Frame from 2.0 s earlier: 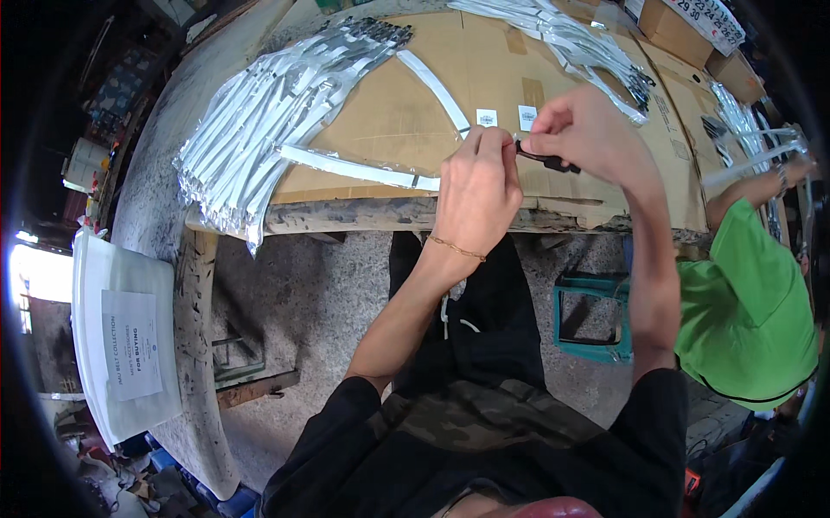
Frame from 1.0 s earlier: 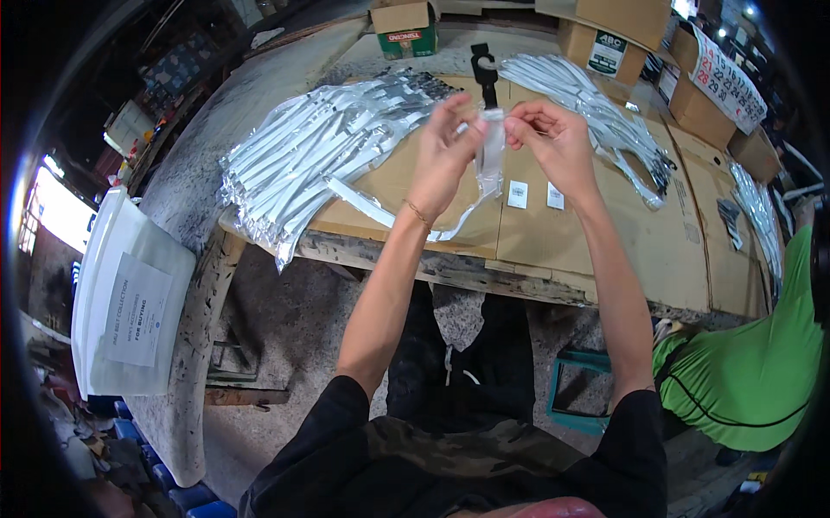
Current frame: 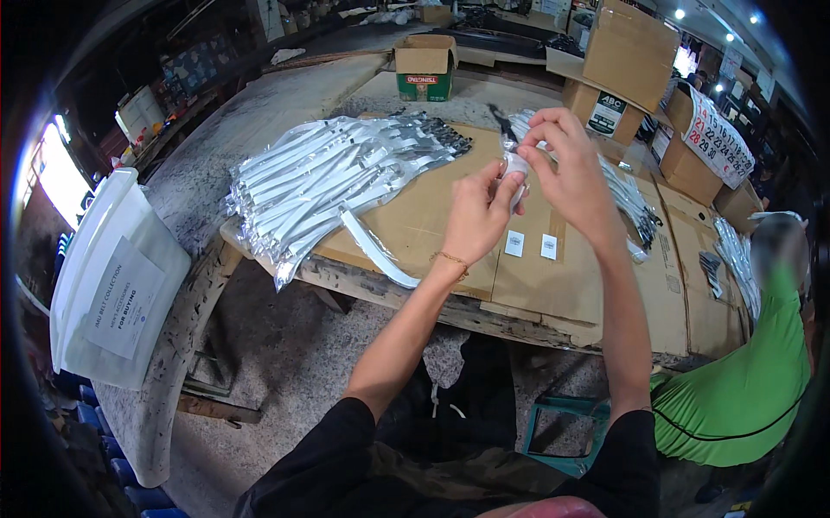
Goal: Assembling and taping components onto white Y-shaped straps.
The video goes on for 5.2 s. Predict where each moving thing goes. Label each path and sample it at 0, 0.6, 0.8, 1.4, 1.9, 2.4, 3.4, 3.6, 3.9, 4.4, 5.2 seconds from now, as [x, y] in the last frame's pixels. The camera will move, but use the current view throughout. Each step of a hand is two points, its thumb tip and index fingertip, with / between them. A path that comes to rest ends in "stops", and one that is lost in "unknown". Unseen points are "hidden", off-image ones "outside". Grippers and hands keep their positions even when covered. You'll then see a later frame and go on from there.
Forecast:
white Y-shaped strap in clear wrap with black hook: [514, 181] [510, 179] [516, 169] [526, 185] [524, 179] [512, 188] [485, 241] [488, 237] [485, 231] [513, 172] [435, 254]
left hand: [519, 174]/[520, 183] [506, 180]/[505, 180] [514, 176]/[509, 181] [526, 188]/[513, 200] [515, 186]/[512, 182] [518, 187]/[516, 196] [514, 189]/[515, 199] [513, 189]/[518, 206] [507, 183]/[510, 202] [507, 177]/[497, 183] [488, 171]/[486, 166]
right hand: [529, 146]/[536, 140] [529, 174]/[535, 166] [538, 172]/[548, 162] [611, 122]/[622, 114] [536, 180]/[551, 173] [542, 152]/[543, 123] [535, 158]/[548, 149] [534, 148]/[550, 150] [558, 118]/[550, 113] [555, 97]/[545, 91] [586, 56]/[583, 71]

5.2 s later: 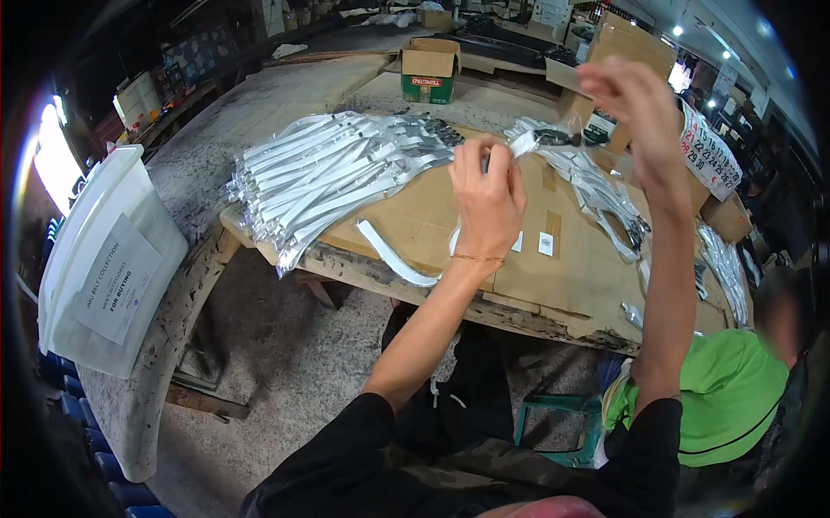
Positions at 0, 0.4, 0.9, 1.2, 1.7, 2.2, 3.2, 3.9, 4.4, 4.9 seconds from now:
white Y-shaped strap in clear wrap with black hook: [456, 237] [452, 221] [497, 175] [502, 179] [508, 195] [524, 195] [525, 220] [493, 92] [467, 95] [365, 141]
left hand: [508, 164]/[507, 159] [509, 172]/[507, 163] [495, 183]/[493, 177] [497, 186]/[494, 182] [502, 202]/[502, 199] [521, 211]/[510, 194] [533, 208]/[528, 201] [464, 272]/[514, 255] [498, 183]/[501, 173] [289, 204]/[290, 178]
right hand: [603, 72]/[597, 84] [583, 102]/[578, 112] [575, 103]/[576, 110] [536, 178]/[550, 180] [560, 132]/[565, 129] [558, 149]/[545, 146] [582, 20]/[554, 24] outside unknown

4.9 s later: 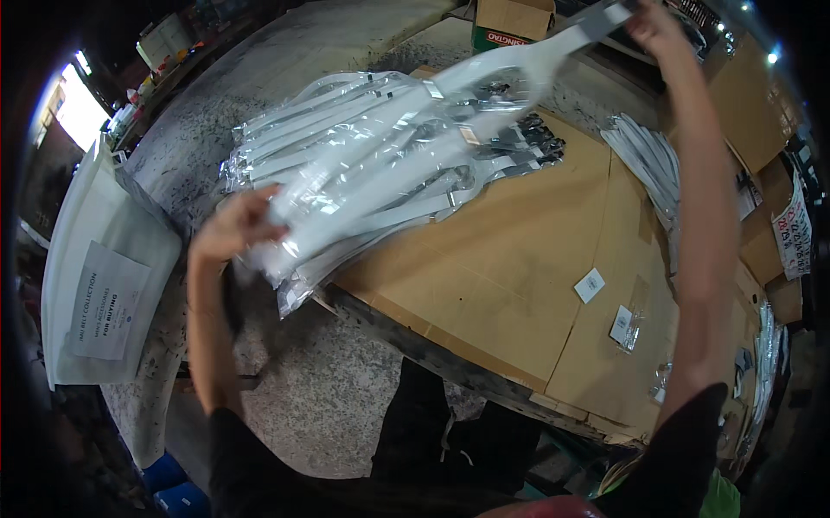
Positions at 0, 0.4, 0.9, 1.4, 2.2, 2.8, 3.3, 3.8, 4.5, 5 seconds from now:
white Y-shaped strap in clear wrap with black hook: hidden hidden hidden [679, 244] [542, 223] [489, 265] [497, 275] [494, 289] [501, 275] [510, 295]
small white and gray barcode tag: [590, 285] [590, 285] [590, 285] [590, 285] [590, 285] [590, 285] [590, 285] [571, 309] [552, 253] [552, 253]
left hand: [295, 228]/[302, 179] [381, 161]/[373, 121] [613, 257]/[624, 239] [700, 241]/[704, 234] [495, 250]/[515, 231] [397, 374]/[387, 364] [439, 400]/[448, 377] [499, 387]/[499, 364] [528, 341]/[519, 336] [492, 312]/[503, 327]
right hand: outside [556, 114]/[565, 118] [633, 285]/[635, 281] [639, 294]/[637, 292] [642, 282]/[638, 281] [603, 308]/[605, 300] [578, 319]/[575, 311] [520, 402]/[529, 394] [596, 308]/[596, 297] [555, 301]/[560, 298]

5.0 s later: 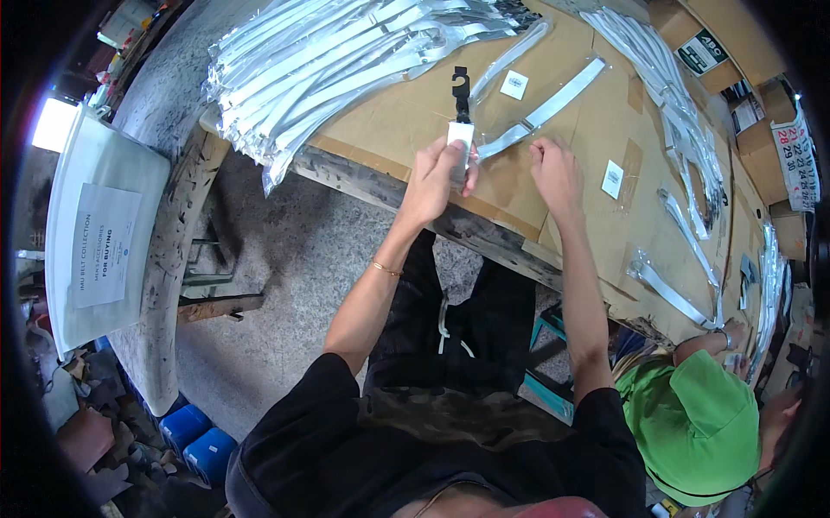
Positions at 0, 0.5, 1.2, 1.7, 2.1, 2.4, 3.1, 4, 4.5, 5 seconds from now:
white Y-shaped strap in clear wrap with black hook: [486, 146] [503, 162] [522, 177] [529, 198] [526, 202] [517, 212] [513, 222] [502, 237] [498, 235] [491, 248]
small white and gray barcode tag: [514, 84] [539, 197] [554, 316] [556, 319] [552, 318] [550, 330] [529, 334] [540, 358] [526, 357] [511, 354]
left hand: [458, 139]/[475, 158] [483, 159]/[503, 164] [525, 219]/[544, 219] [532, 240]/[541, 244] [523, 254]/[528, 259] [524, 264]/[541, 255] [522, 282]/[546, 259] [515, 312]/[511, 305] [512, 304]/[531, 302] [525, 331]/[528, 321]
right hand: [535, 152]/[541, 150] [573, 150]/[570, 151] [580, 250]/[574, 257] [562, 271]/[556, 282] [563, 260]/[556, 243] [544, 285]/[532, 249] [546, 300]/[533, 266] [549, 322]/[540, 297] [546, 333]/[545, 327] [536, 355]/[546, 321]

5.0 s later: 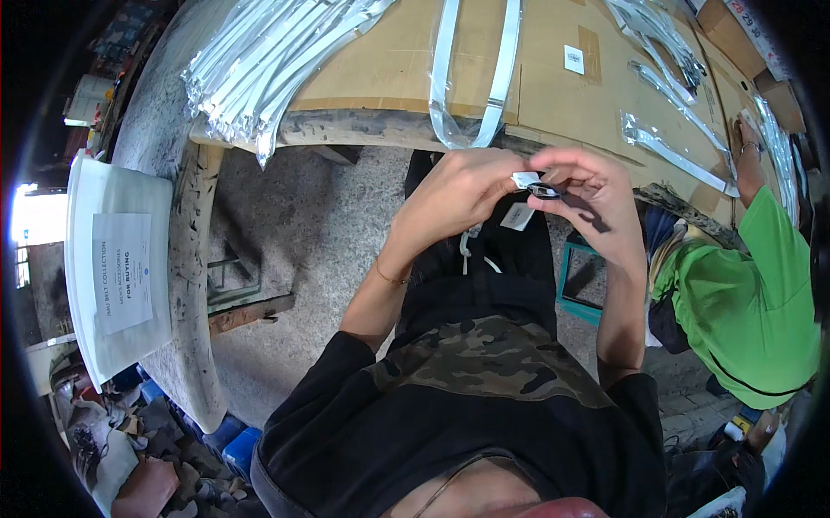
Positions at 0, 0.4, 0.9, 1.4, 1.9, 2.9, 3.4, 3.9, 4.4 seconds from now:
white Y-shaped strap in clear wrap with black hook: [472, 140] [487, 139] [498, 142] [492, 144] [490, 153] [486, 157] [491, 161] [485, 164] [480, 170]
small white and gray barcode tag: [517, 216] [505, 210] [516, 183] [520, 180] [531, 186] [531, 192] stops
left hand: [520, 183]/[520, 173] [525, 174]/[533, 178] [509, 155]/[534, 188] [526, 155]/[540, 190] [535, 180]/[539, 198] [535, 174]/[529, 206] [545, 188]/[543, 203] [543, 194]/[537, 200] [545, 197]/[533, 200]
right hand: [537, 198]/[532, 158] [587, 149]/[573, 146] [612, 140]/[606, 127] [550, 174]/[550, 165] [561, 163]/[563, 156] [559, 177]/[559, 169] [573, 186]/[568, 181] [572, 178]/[570, 172] [571, 197]/[555, 175]

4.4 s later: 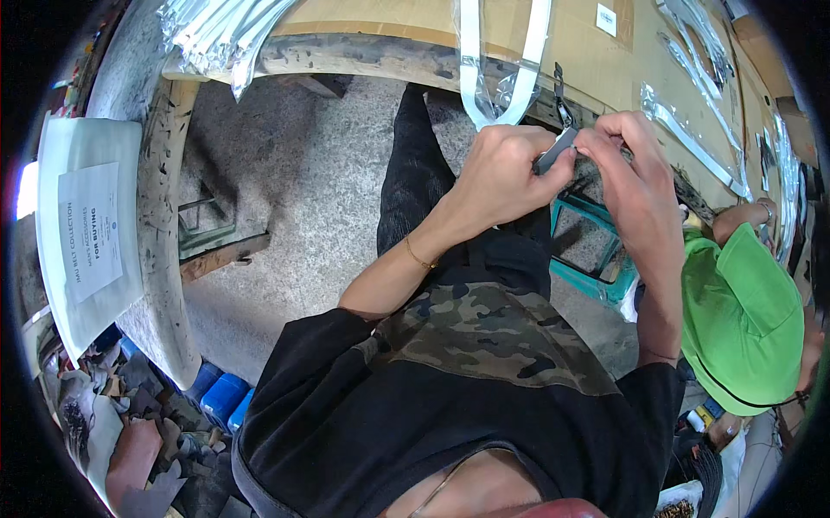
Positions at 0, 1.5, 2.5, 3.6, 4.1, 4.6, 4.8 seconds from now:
white Y-shaped strap in clear wrap with black hook: [495, 114] [498, 112] [513, 107] [523, 100] stops
left hand: [568, 156]/[552, 157] [569, 149]/[551, 156] [568, 151]/[566, 164] [551, 130]/[575, 156] [550, 132]/[570, 154] [543, 143]/[562, 149] [548, 145]/[564, 151]
right hand: [599, 164]/[588, 136] [586, 140]/[591, 136] [580, 155]/[590, 147] [593, 153]/[592, 138] [594, 159]/[592, 142] [581, 171]/[574, 145] [579, 168]/[569, 145]

